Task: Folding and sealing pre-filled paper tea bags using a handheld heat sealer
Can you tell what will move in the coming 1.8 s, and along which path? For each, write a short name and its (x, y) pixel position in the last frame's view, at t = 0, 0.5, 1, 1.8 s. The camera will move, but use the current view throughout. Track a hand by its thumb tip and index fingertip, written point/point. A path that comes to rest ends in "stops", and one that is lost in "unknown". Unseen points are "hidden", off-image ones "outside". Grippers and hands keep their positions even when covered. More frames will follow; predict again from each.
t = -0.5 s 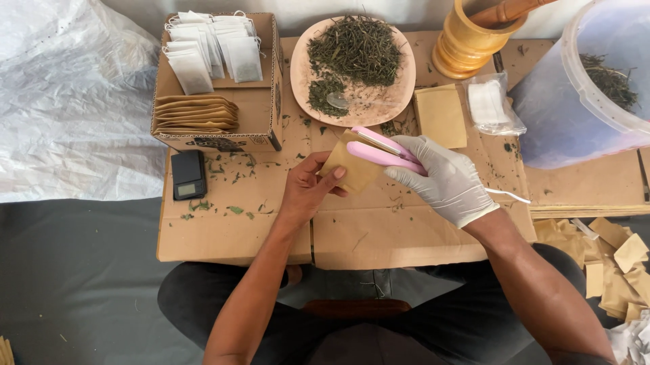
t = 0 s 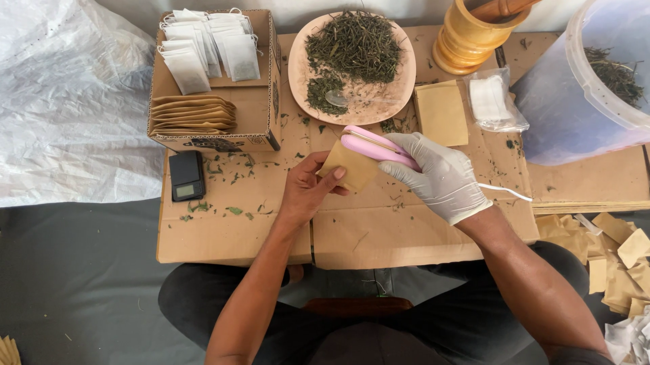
pink handheld heat sealer: (380, 148) (379, 148) (379, 143) (380, 133)
left hand: (341, 170)/(342, 154) (344, 172)/(344, 157) (344, 170)/(346, 154) (352, 159)/(356, 149)
right hand: (384, 165)/(387, 139) (384, 164)/(387, 139) (382, 158)/(385, 133) (386, 147)/(387, 124)

